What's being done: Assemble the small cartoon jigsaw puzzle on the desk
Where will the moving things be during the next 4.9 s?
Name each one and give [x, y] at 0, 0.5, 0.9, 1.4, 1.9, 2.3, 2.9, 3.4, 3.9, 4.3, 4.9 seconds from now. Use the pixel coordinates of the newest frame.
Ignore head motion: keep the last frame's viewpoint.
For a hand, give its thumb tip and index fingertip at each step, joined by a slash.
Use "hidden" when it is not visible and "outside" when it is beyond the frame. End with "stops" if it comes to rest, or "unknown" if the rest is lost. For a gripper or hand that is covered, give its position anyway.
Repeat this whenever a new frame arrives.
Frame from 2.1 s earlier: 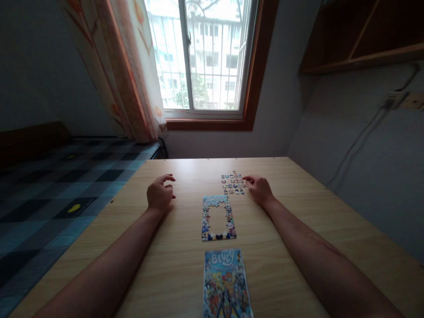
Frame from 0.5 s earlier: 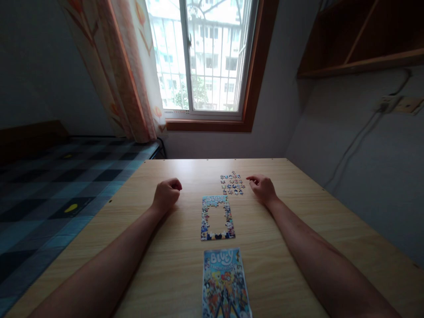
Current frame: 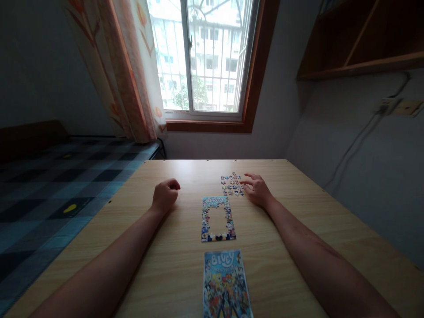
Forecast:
light multicolored jigsaw piece: hidden [242, 185] [242, 185] [240, 186] [239, 186] [239, 186] [234, 177] [232, 180] [228, 184] [227, 188] [225, 198]
left hand: [173, 193]/[179, 190] [173, 193]/[180, 190] [173, 192]/[180, 190] [174, 192]/[181, 190] [174, 190]/[181, 189] [175, 190]/[181, 189] [175, 189]/[182, 189] [175, 189]/[181, 189] [175, 189]/[181, 189] [181, 192]/[188, 194] [206, 206]/[216, 205]
right hand: [245, 185]/[240, 183] [242, 178]/[241, 179] [243, 185]/[241, 183] [241, 190]/[240, 187] [241, 190]/[240, 187] [240, 191]/[240, 189] [234, 176]/[235, 176] [232, 178]/[233, 177] [230, 186]/[227, 182] [227, 191]/[228, 188] [227, 204]/[224, 198]

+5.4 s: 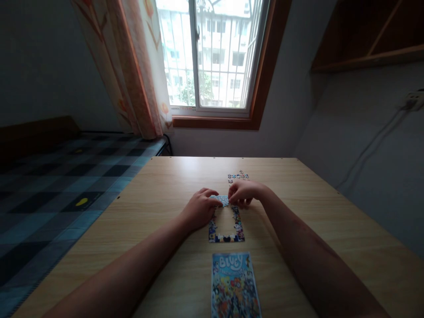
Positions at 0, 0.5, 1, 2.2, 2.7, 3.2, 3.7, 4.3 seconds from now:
left hand: [213, 206]/[223, 207] [212, 206]/[223, 207] [212, 205]/[223, 207] [222, 210]/[228, 206] [207, 190]/[208, 184] [205, 191]/[201, 184] [205, 193]/[200, 185] [203, 200]/[204, 192]
right hand: [231, 205]/[231, 203] [232, 205]/[232, 204] [229, 203]/[231, 203] [232, 203]/[234, 200] [261, 172]/[264, 176] [262, 176]/[263, 179] [263, 185]/[268, 189] [262, 187]/[271, 194]

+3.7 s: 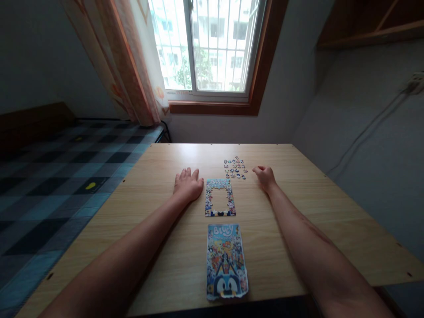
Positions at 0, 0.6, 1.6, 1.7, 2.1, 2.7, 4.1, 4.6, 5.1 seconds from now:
left hand: [202, 177]/[197, 170] [200, 183]/[201, 176] [199, 185]/[210, 181] [198, 185]/[210, 181] [198, 183]/[207, 179] [197, 182]/[206, 175] [190, 175]/[194, 173] stops
right hand: [255, 169]/[260, 173] [254, 171]/[262, 177] [252, 171]/[260, 180] [251, 171]/[260, 179] [251, 171]/[260, 179] [252, 170]/[258, 178] [252, 174]/[245, 170] [251, 171]/[249, 166] [252, 164]/[252, 161]

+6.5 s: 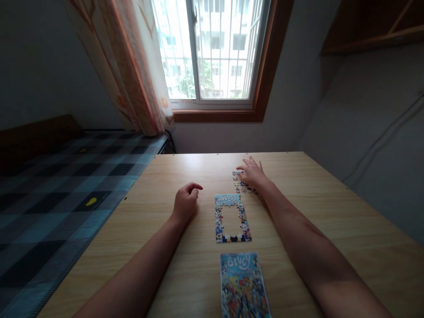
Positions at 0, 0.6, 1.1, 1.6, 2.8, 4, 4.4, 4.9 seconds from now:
light blue jigsaw piece: [238, 173] [240, 172] [240, 172] hidden [241, 225] [241, 235] [239, 234] [237, 229]
left hand: [196, 190]/[202, 189] [197, 190]/[202, 189] [197, 190]/[202, 190] [197, 190]/[202, 190] [197, 188]/[202, 187] [239, 237]/[238, 229] [238, 239]/[235, 228] [233, 229]/[234, 229]

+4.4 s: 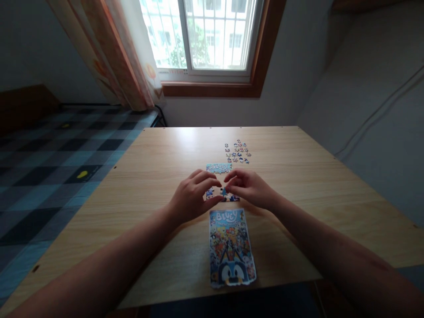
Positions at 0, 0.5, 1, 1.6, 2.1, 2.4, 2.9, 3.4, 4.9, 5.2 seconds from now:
left hand: [224, 197]/[221, 189] [218, 189]/[220, 189] [218, 189]/[219, 190] [220, 192]/[221, 194] [214, 188]/[218, 182] [216, 196]/[220, 180] [216, 198]/[221, 181] [212, 192]/[220, 188] [191, 174]/[199, 169] [189, 176]/[199, 170]
right hand: [225, 190]/[225, 184] [221, 195]/[219, 187] [228, 191]/[223, 188] [226, 201]/[225, 199] [226, 193]/[224, 195] [224, 193]/[222, 197] [224, 196]/[223, 202] [237, 173]/[233, 174] [256, 143]/[255, 142] [256, 136]/[256, 137]

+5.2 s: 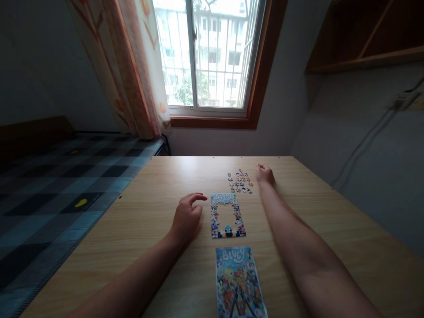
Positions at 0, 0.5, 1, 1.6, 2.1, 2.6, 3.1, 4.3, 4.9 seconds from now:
dark blue jigsaw piece: [237, 174] [237, 174] [237, 174] [235, 175] [236, 159] [224, 212] [227, 219] [221, 227] [219, 228]
left hand: [196, 207]/[206, 201] [197, 208]/[206, 201] [198, 208]/[207, 203] [198, 208]/[207, 203] [197, 207]/[206, 202] [217, 213]/[219, 207] [226, 224]/[226, 222] [215, 214]/[219, 209] [216, 219]/[219, 212]
right hand: [259, 166]/[258, 167] [239, 172]/[239, 173] [236, 173]/[236, 173] [235, 175]/[236, 175] [236, 159]/[236, 160] [223, 212]/[226, 209] [229, 216]/[226, 212] [226, 228]/[223, 233] [225, 230]/[223, 234]

